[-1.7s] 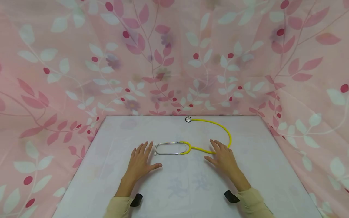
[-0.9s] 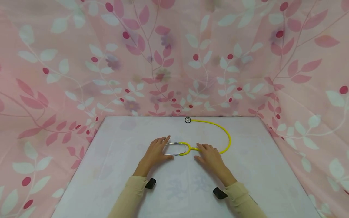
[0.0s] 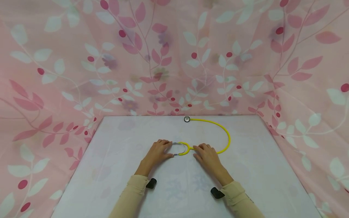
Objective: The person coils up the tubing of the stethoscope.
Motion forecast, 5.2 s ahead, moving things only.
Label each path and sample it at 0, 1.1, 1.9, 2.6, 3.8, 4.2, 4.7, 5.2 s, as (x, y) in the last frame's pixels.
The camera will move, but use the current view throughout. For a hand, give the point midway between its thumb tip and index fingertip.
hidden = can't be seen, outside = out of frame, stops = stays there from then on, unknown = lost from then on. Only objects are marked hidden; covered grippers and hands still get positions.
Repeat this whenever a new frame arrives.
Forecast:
yellow stethoscope: (191, 147) (191, 148) (189, 144) (190, 151) (196, 154) (195, 153) (193, 151) (187, 145)
left hand: (172, 150) (172, 148) (169, 146) (175, 153) (185, 158) (185, 156) (183, 155) (176, 149)
right hand: (193, 152) (195, 151) (203, 154) (187, 149) (186, 151) (185, 149) (182, 152) (186, 164)

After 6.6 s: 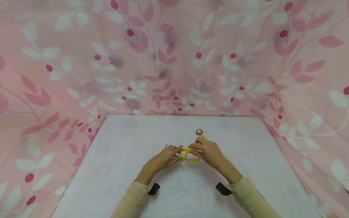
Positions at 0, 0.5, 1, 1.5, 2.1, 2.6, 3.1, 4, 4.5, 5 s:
yellow stethoscope: (188, 151) (189, 153) (192, 151) (190, 147) (189, 145) (182, 142) (180, 144) (186, 155) (188, 155) (189, 153)
left hand: (181, 154) (184, 157) (186, 156) (184, 151) (184, 148) (177, 143) (175, 146) (181, 159) (184, 160) (185, 157)
right hand: (188, 153) (189, 149) (193, 144) (187, 150) (186, 148) (181, 156) (185, 162) (190, 150) (192, 146) (191, 145)

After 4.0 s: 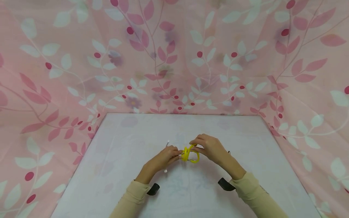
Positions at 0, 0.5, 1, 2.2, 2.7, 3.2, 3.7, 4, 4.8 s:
yellow stethoscope: (187, 154) (189, 155) (189, 152) (182, 144) (180, 144) (181, 150) (186, 154) (190, 157) (191, 157)
left hand: (181, 158) (184, 159) (185, 156) (178, 147) (174, 147) (176, 152) (181, 158) (184, 162) (185, 160)
right hand: (190, 149) (192, 145) (191, 144) (183, 159) (184, 167) (188, 160) (191, 151) (196, 147) (195, 148)

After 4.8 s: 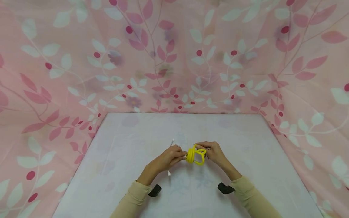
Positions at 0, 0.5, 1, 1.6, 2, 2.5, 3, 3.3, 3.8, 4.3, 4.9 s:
yellow stethoscope: (191, 156) (187, 147) (186, 145) (186, 144) (185, 145) (187, 145) (188, 144) (187, 144) (187, 144) (189, 149) (190, 151)
left hand: (185, 159) (181, 151) (181, 149) (181, 148) (180, 149) (181, 149) (183, 148) (182, 148) (181, 149) (182, 152) (184, 154)
right hand: (195, 147) (190, 155) (191, 159) (190, 156) (187, 156) (193, 152) (194, 147) (194, 146) (195, 145) (196, 150) (199, 151)

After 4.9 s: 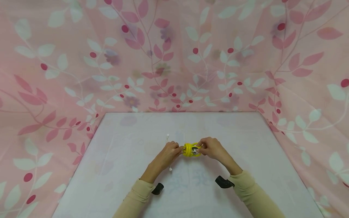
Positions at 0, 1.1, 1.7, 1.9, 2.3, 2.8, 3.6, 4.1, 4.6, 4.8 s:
right hand: (197, 150) (191, 149) (194, 149) (193, 146) (192, 144) (191, 143) (194, 141) (190, 147) (190, 151) (193, 149)

